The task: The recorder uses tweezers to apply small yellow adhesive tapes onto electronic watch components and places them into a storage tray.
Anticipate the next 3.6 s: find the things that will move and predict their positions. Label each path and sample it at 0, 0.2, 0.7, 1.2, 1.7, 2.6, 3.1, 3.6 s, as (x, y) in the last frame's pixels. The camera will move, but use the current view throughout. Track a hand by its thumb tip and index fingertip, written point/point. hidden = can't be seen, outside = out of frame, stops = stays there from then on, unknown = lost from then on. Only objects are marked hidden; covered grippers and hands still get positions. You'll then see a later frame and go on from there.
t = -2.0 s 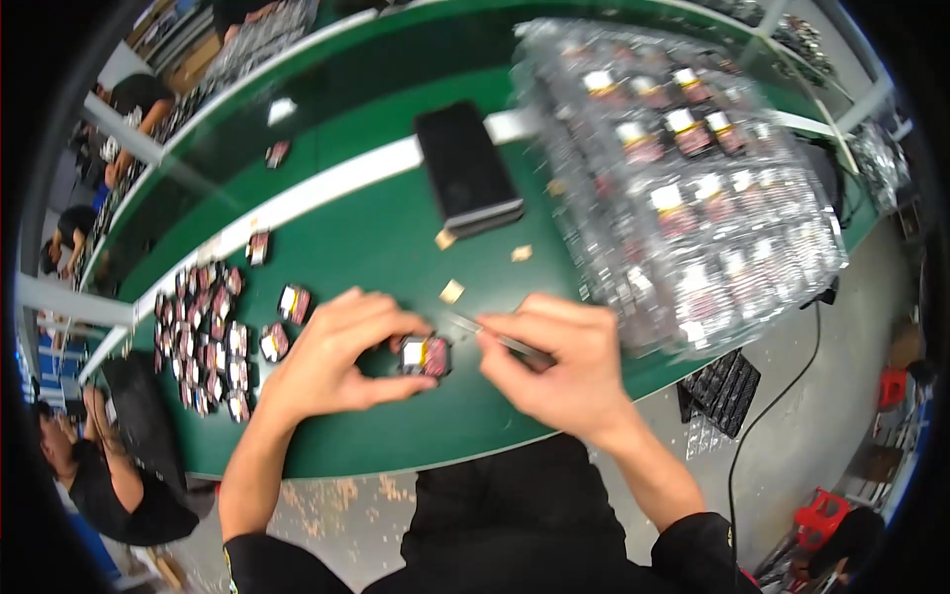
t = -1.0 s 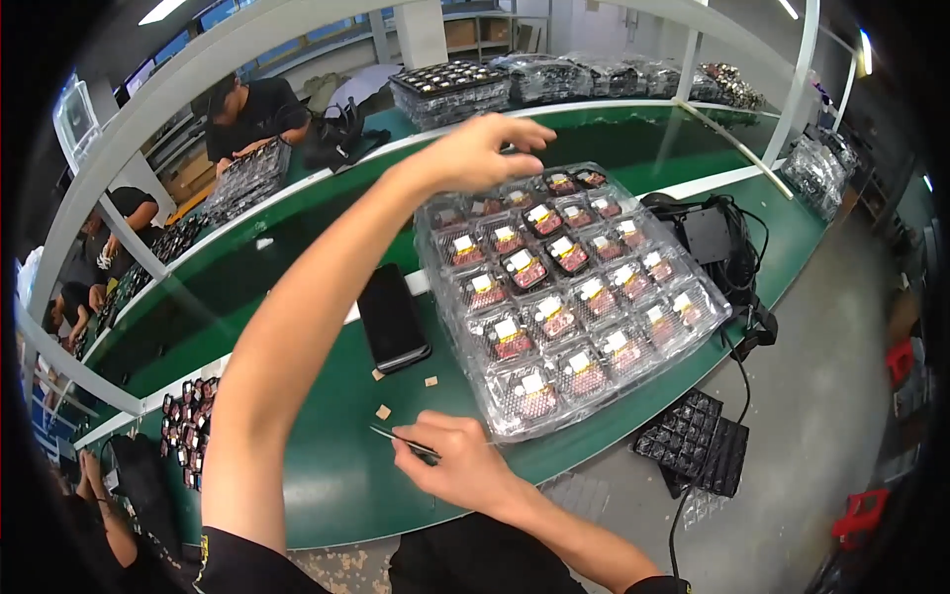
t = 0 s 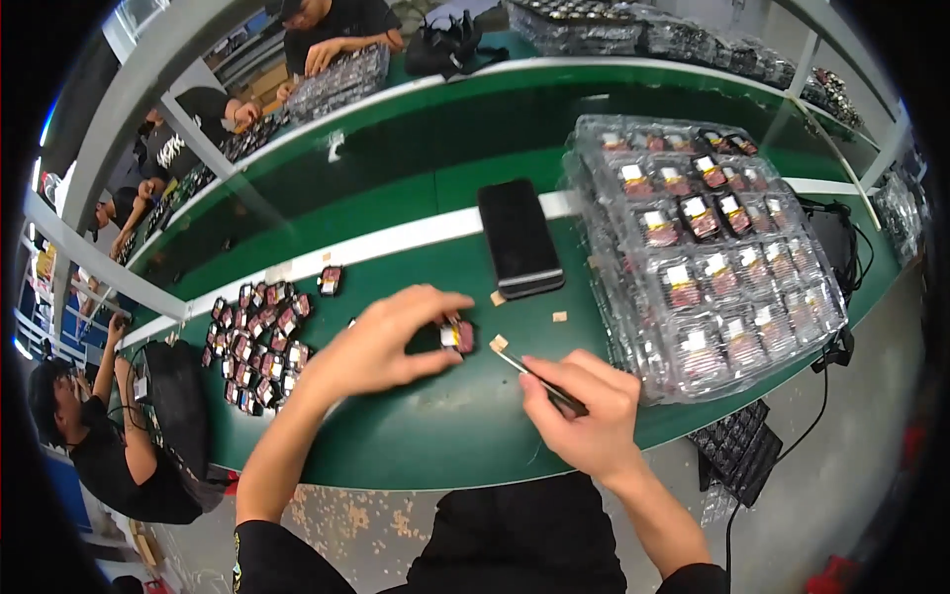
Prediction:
black watch case with red circuit board: (456, 337) (465, 364) (476, 385) (475, 386) (476, 382) (476, 381) (475, 383) (472, 387)
left hand: (453, 359)/(469, 306) (464, 390)/(474, 327) (475, 421)/(490, 365) (470, 422)/(484, 363) (472, 420)/(484, 361) (470, 415)/(479, 362) (470, 417)/(480, 363) (464, 423)/(479, 367)
right hand: (530, 377)/(529, 358) (531, 382)/(530, 359) (535, 390)/(529, 375) (536, 395)/(528, 383) (532, 391)/(526, 380) (534, 390)/(523, 373) (537, 389)/(519, 373) (536, 396)/(520, 383)

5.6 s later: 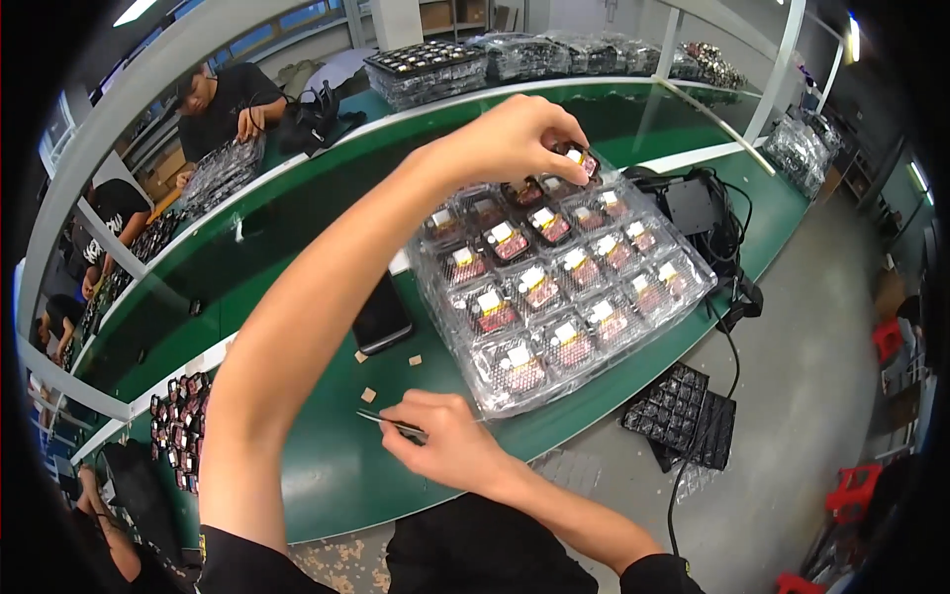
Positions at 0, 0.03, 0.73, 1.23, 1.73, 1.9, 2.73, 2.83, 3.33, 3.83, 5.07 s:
metal tweezers: (392, 423) (397, 421) (403, 425) (413, 421) (419, 414) (419, 417) (410, 431) (409, 431) (412, 431) (408, 433) (411, 439)
black watch case with red circuit board: (577, 160) (582, 161) (599, 174) stops
black watch case with red circuit board: (194, 307) (194, 307) (231, 305) (250, 303) (352, 424) (357, 425) (369, 438) (369, 438) (367, 434) (362, 439) (363, 442)
left hand: (588, 184)/(584, 149) (591, 183)/(589, 148) (241, 285)/(230, 268) (262, 318)/(253, 282) (359, 462)/(340, 389) (353, 452)/(341, 404) (366, 470)/(364, 417) (365, 471)/(364, 417) (366, 464)/(359, 413) (360, 469)/(357, 418) (362, 472)/(360, 429)
right hand: (395, 427)/(391, 411) (393, 428)/(390, 413) (397, 429)/(392, 414) (406, 421)/(403, 409) (412, 414)/(410, 404) (413, 417)/(408, 405) (408, 431)/(397, 423) (407, 431)/(397, 423) (411, 432)/(397, 421) (411, 432)/(392, 421) (411, 439)/(395, 432)

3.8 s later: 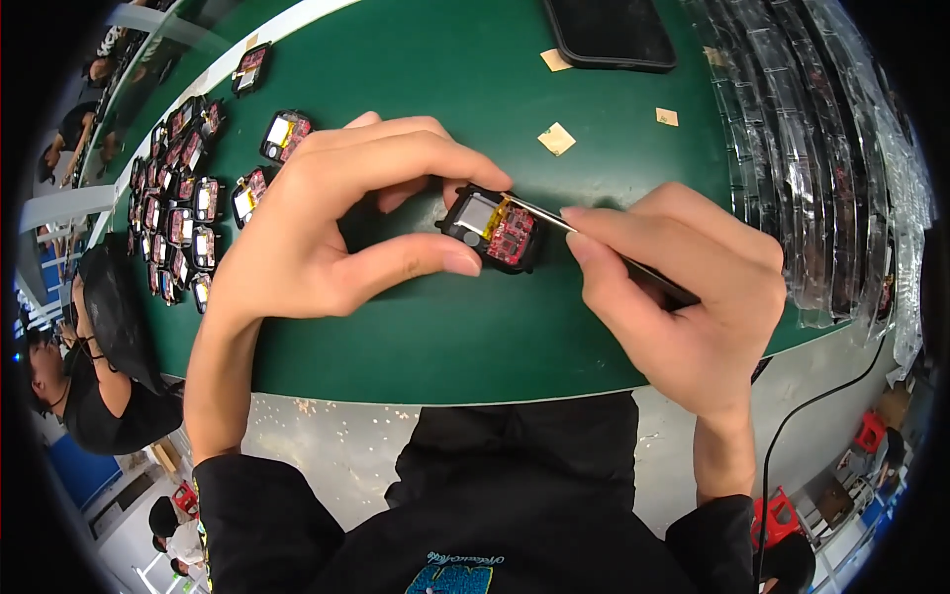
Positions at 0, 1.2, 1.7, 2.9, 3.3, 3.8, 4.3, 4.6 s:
metal tweezers: (600, 247) (598, 260) (621, 236) (562, 219) (589, 225) (596, 225) (626, 222) (627, 216)
black watch case with red circuit board: (140, 97) (140, 97) (140, 97) (140, 97) (169, 81) (235, 56) (369, 36) (480, 184)
left hand: (467, 292)/(488, 181) (472, 300)/(486, 205) (461, 292)/(503, 187) unknown
right hand: (598, 244)/(581, 214) (590, 256)/(575, 237) (605, 230)/(610, 208) (550, 231)/(548, 202) (579, 225)/(578, 196) (583, 228)/(582, 202) (612, 216)/(610, 195) (614, 207)/(619, 188)

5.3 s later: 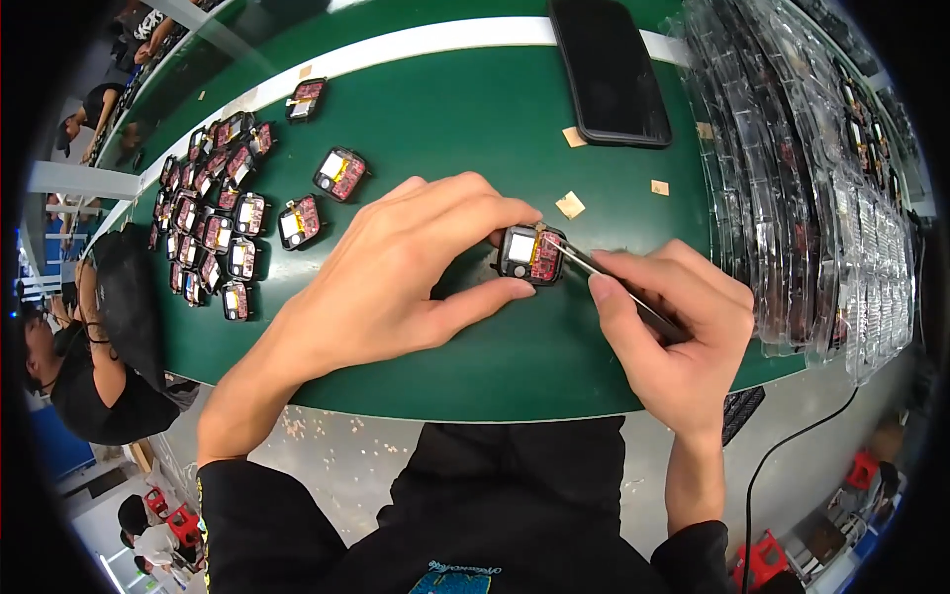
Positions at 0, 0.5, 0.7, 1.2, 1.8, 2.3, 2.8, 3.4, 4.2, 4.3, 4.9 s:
metal tweezers: (613, 285) (585, 287) (586, 285) (611, 294) (606, 292) (605, 295) (604, 298) (606, 304) (604, 306) stops
black watch case with red circuit board: (530, 254) (543, 260) (544, 260) (531, 273) (527, 265) (527, 267) (519, 281) (516, 283) (516, 291) stops
left hand: (503, 290)/(534, 221) (515, 298)/(543, 224) (517, 299)/(542, 225) (494, 315)/(533, 234) (494, 315)/(527, 227) (496, 313)/(518, 231) (488, 331)/(516, 238) (491, 339)/(516, 247) (492, 338)/(510, 257) stops
right hand: (602, 282)/(604, 255) (589, 292)/(589, 271) (591, 294)/(594, 277) (612, 295)/(605, 275) (600, 291)/(593, 267) (600, 291)/(592, 263) (601, 298)/(590, 275) (603, 306)/(590, 283) (598, 308)/(587, 285) (600, 311)/(589, 287) (602, 311)/(590, 295)

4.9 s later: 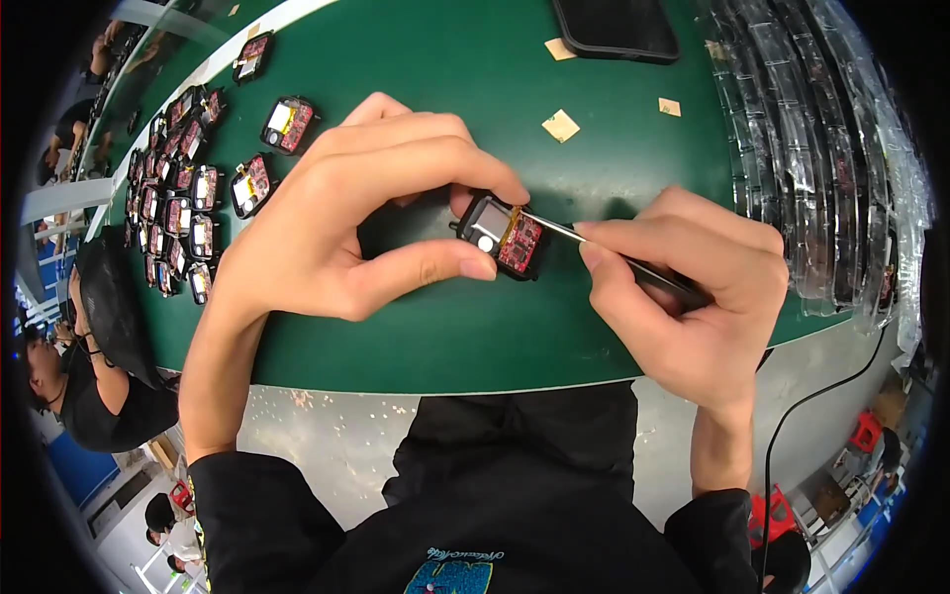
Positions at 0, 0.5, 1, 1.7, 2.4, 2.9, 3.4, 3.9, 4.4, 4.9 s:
metal tweezers: (609, 252) (629, 216) (602, 210) (568, 206) (626, 250) (607, 216) (595, 220) (637, 194) (643, 203) (627, 234)
black watch case with red circuit board: (500, 235) (493, 229) (843, 87) hidden hidden hidden hidden hidden hidden hidden
black watch case with red circuit board: hidden (123, 95) (123, 95) (123, 95) (123, 95) (123, 95) (155, 77) (523, 177) (525, 156) (530, 202)
left hand: (469, 290)/(491, 195) (480, 279)/(503, 190) (872, 212)/(827, 31) unknown
right hand: (605, 252)/(590, 232) (618, 213)/(618, 191) (589, 209)/(588, 179) (561, 220)/(556, 184) (582, 228)/(574, 184) (592, 211)/(589, 183) (580, 212)/(575, 179) (631, 186)/(631, 170) (630, 196)/(633, 179) (621, 229)/(619, 205)

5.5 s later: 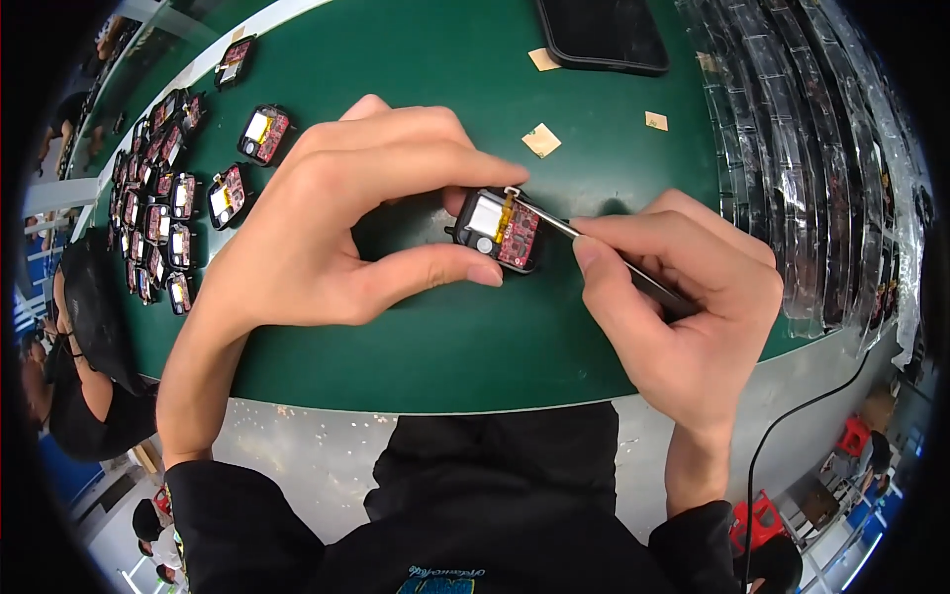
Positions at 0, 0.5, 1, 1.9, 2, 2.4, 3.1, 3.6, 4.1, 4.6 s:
metal tweezers: (600, 252) (596, 251) (600, 258) (590, 266) (591, 265) (590, 270) (616, 238) (555, 229) (561, 241) (579, 250)
black watch case with red circuit board: (499, 229) (500, 220) (484, 237) (485, 242) (484, 242) (486, 245) (475, 216) hidden hidden hidden
left hand: (465, 294)/(507, 179) (476, 284)/(497, 177) (454, 305)/(489, 194) (460, 305)/(492, 208) (459, 305)/(490, 208) (457, 304)/(488, 210) (444, 269)/(456, 166) unknown
right hand: (595, 253)/(586, 229) (590, 248)/(583, 211) (595, 262)/(581, 232) (586, 268)/(572, 244) (585, 268)/(572, 243) (586, 269)/(573, 245) (596, 227)/(598, 203) (555, 236)/(550, 206) (555, 242)/(553, 220) (570, 247)/(569, 219)

